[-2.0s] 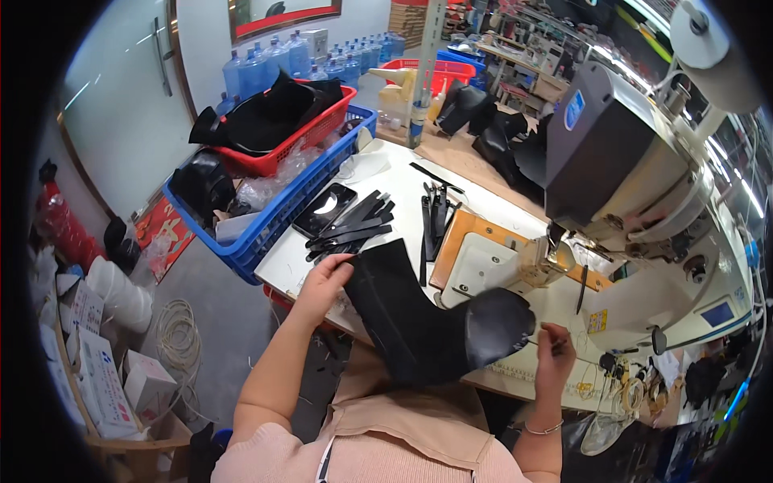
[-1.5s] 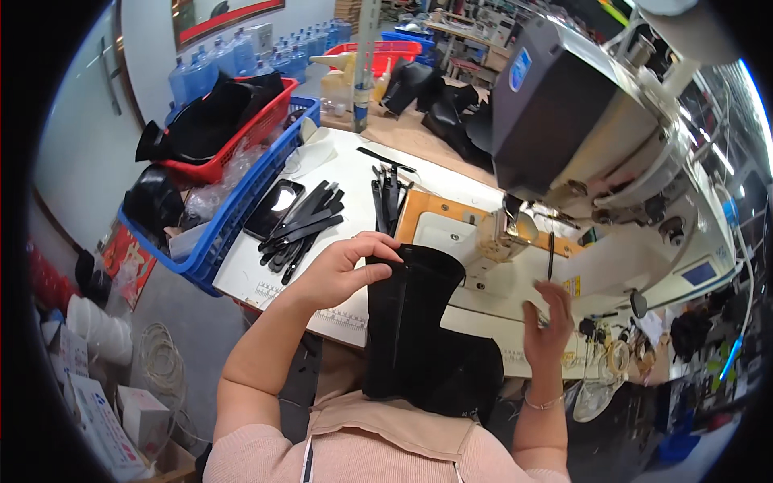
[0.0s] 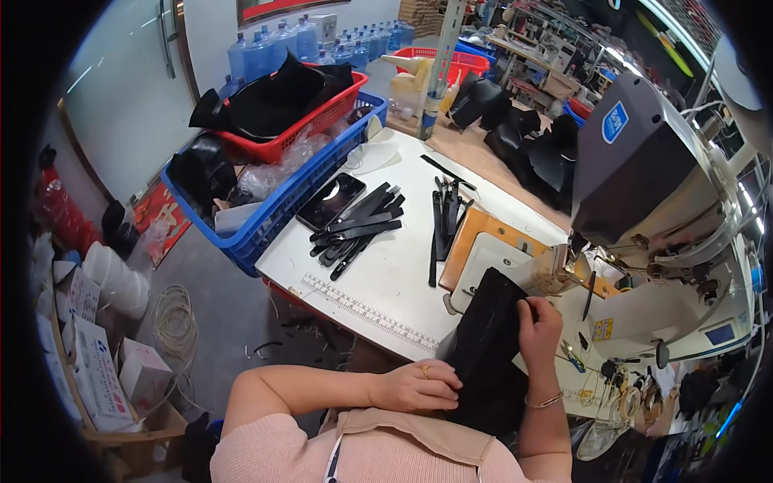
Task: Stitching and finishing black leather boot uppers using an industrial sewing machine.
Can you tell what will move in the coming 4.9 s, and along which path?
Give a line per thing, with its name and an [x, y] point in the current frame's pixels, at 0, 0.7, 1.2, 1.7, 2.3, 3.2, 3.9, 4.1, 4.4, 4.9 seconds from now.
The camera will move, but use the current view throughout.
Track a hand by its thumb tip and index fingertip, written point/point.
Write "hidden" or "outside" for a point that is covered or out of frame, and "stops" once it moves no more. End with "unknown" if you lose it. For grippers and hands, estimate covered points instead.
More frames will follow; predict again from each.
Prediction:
black leather boot upper: [486, 350] [498, 335] [498, 341] [494, 340] [490, 342] [493, 346] [489, 351] [494, 351] [489, 351] [496, 315]
black leather strap: hidden hidden hidden [432, 186] [412, 260] [480, 318] [475, 321] [480, 317] [456, 331] [462, 290]
black leather strap: hidden hidden hidden [463, 175] [494, 222] stops
left hand: [444, 405]/[455, 402] [461, 414]/[478, 409] [447, 202]/[453, 199] [458, 157]/[460, 158] [454, 212]/[463, 207] [490, 323]/[487, 312] [490, 336]/[488, 315] [494, 323]/[500, 269] [488, 329]/[483, 306] [513, 269]/[512, 262]
right hand: [518, 309]/[520, 308] [494, 339]/[505, 335] [509, 327]/[509, 325] [505, 315]/[500, 303] [506, 307]/[502, 290] [499, 337]/[501, 314] [497, 340]/[501, 321] [505, 336]/[503, 325] [506, 328]/[503, 321] [518, 307]/[506, 305]

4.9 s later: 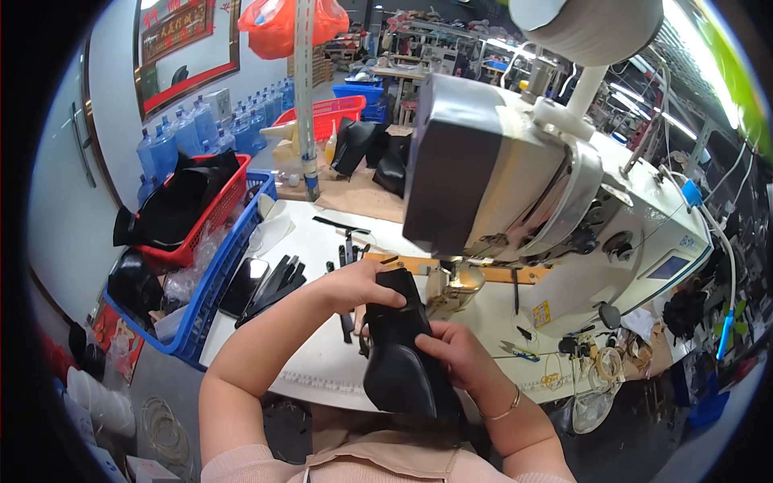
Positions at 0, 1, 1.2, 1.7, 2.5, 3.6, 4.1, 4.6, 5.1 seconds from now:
black leather boot upper: [402, 350] [409, 338] [408, 338] [409, 337] [410, 338] [406, 335] stops
left hand: [403, 304]/[405, 296] [435, 250]/[448, 228] [435, 276]/[449, 234] [436, 278]/[451, 231] [431, 283]/[439, 250] unknown
right hand: [416, 338]/[407, 339] [445, 326]/[431, 319] [443, 329]/[431, 320] [444, 329]/[432, 320] [443, 327]/[433, 317] [440, 327]/[431, 319] [440, 325]/[431, 315] [439, 317]/[431, 308] [443, 311]/[434, 306]

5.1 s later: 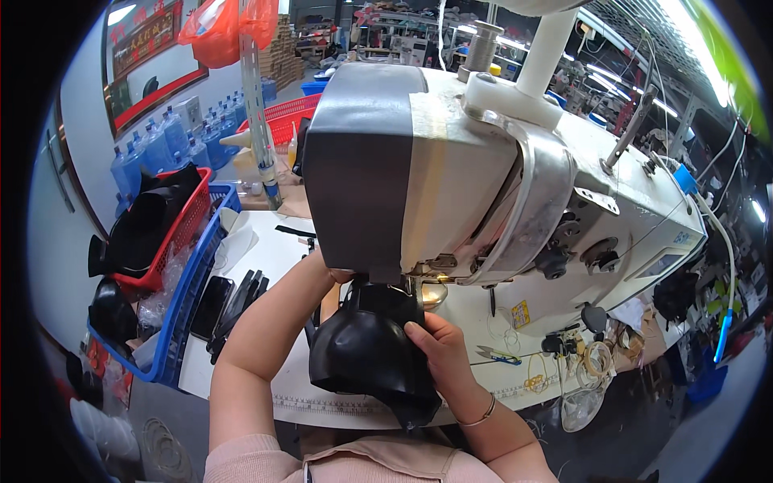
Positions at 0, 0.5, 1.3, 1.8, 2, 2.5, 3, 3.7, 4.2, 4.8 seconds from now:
black leather boot upper: [371, 347] hidden hidden [374, 353] [373, 353] [374, 355] [369, 353] [369, 347] [372, 350] [349, 397]
black leather strap: hidden hidden hidden hidden hidden hidden hidden [310, 340] [308, 338] [371, 440]
thread snips with yellow-blue handles: [498, 355] [498, 355] [498, 355] [498, 355] [498, 355] [498, 355] [498, 355] [498, 355] [498, 355] [411, 399]
right hand: [409, 325]/[400, 320] [623, 305]/[626, 300] [597, 317]/[594, 321] [597, 317]/[592, 323] [598, 317]/[592, 325] [598, 316]/[592, 323] [515, 340]/[521, 335] [420, 337]/[411, 319] [485, 355]/[489, 339] [414, 407]/[408, 390]

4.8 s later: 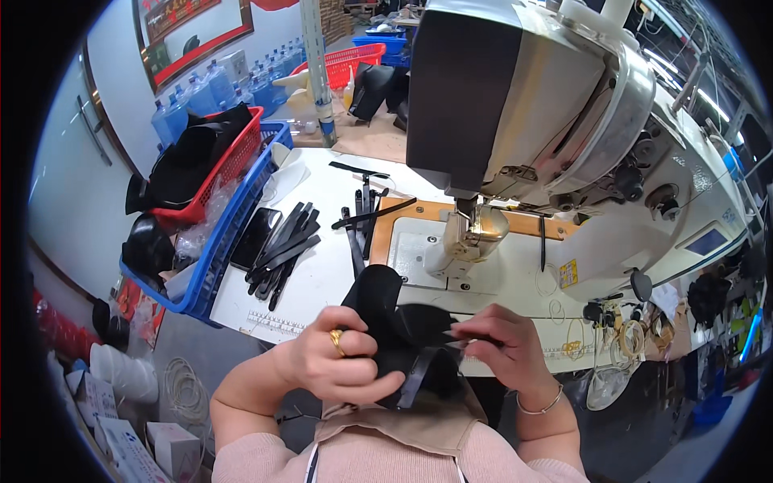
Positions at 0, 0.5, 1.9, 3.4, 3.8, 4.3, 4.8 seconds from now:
black leather boot upper: [399, 328] [393, 322] [440, 332] [343, 242] [410, 201] [407, 208] [426, 217]
black leather strap: [413, 379] [409, 385] [387, 291] [340, 311] [386, 192] [383, 261] [368, 259]
thread snips with yellow-blue handles: [465, 336] [435, 359] [465, 275] [441, 278] [465, 278] [471, 257] [467, 273]
left hand: [371, 372]/[394, 376] [379, 377]/[394, 382] [389, 270]/[390, 246] [365, 325]/[356, 310] [425, 196]/[378, 178] [399, 197]/[391, 201] [416, 169]/[411, 161]
right hand: [462, 348]/[458, 329] [435, 362]/[442, 351] [443, 280]/[459, 265] [426, 260]/[429, 255] [444, 259]/[453, 248] [442, 244]/[445, 230] [451, 253]/[447, 247]

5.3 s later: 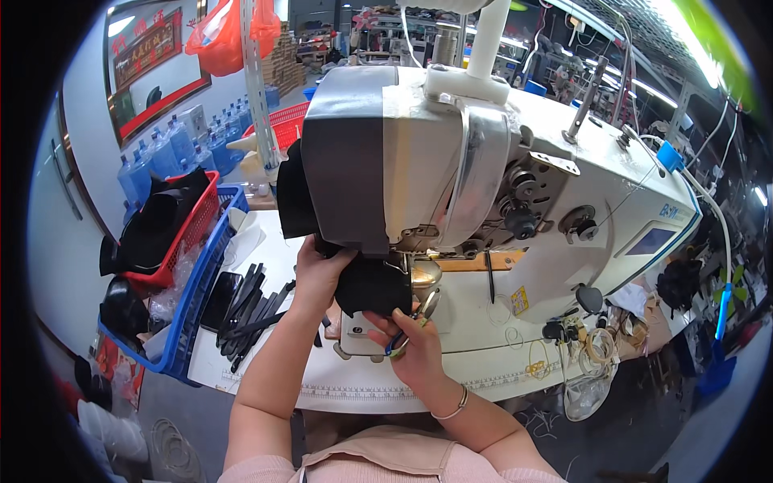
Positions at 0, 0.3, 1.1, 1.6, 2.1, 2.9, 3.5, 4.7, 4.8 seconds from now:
black leather boot upper: [366, 278] [368, 276] [357, 261] [391, 296] stops
black leather strap: [326, 319] [327, 319] [312, 275] stops
thread snips with yellow-blue handles: [414, 324] [416, 319] [429, 316] stops
left hand: [356, 248]/[343, 234] [360, 247]/[349, 234] [391, 292]/[395, 282] [394, 288]/[396, 280] [396, 292]/[398, 283] [397, 291]/[397, 282] [397, 290]/[398, 283] [387, 286]/[394, 280] [386, 285]/[393, 279]

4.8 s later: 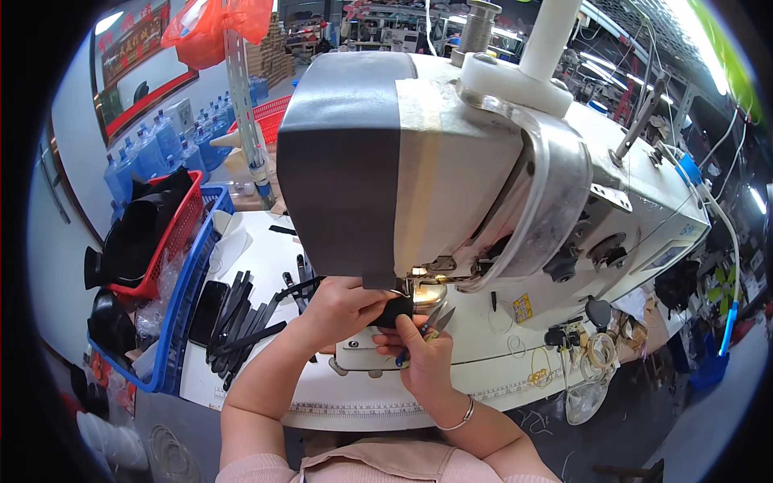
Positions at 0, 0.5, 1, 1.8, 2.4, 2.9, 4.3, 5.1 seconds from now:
thread snips with yellow-blue handles: [428, 328] [425, 325] [430, 323] [430, 324] [495, 345] [601, 325] stops
left hand: [383, 300]/[390, 294] [360, 335]/[381, 294] [383, 295]/[390, 287] [380, 296]/[391, 284] [376, 304]/[392, 296] [380, 304]/[395, 296] [384, 313]/[401, 301] [388, 318]/[403, 307]
right hand: [403, 316]/[393, 320] [398, 313]/[397, 323] [400, 312]/[398, 323] [405, 311]/[400, 320] [473, 327]/[469, 330] [598, 304]/[598, 311] stops

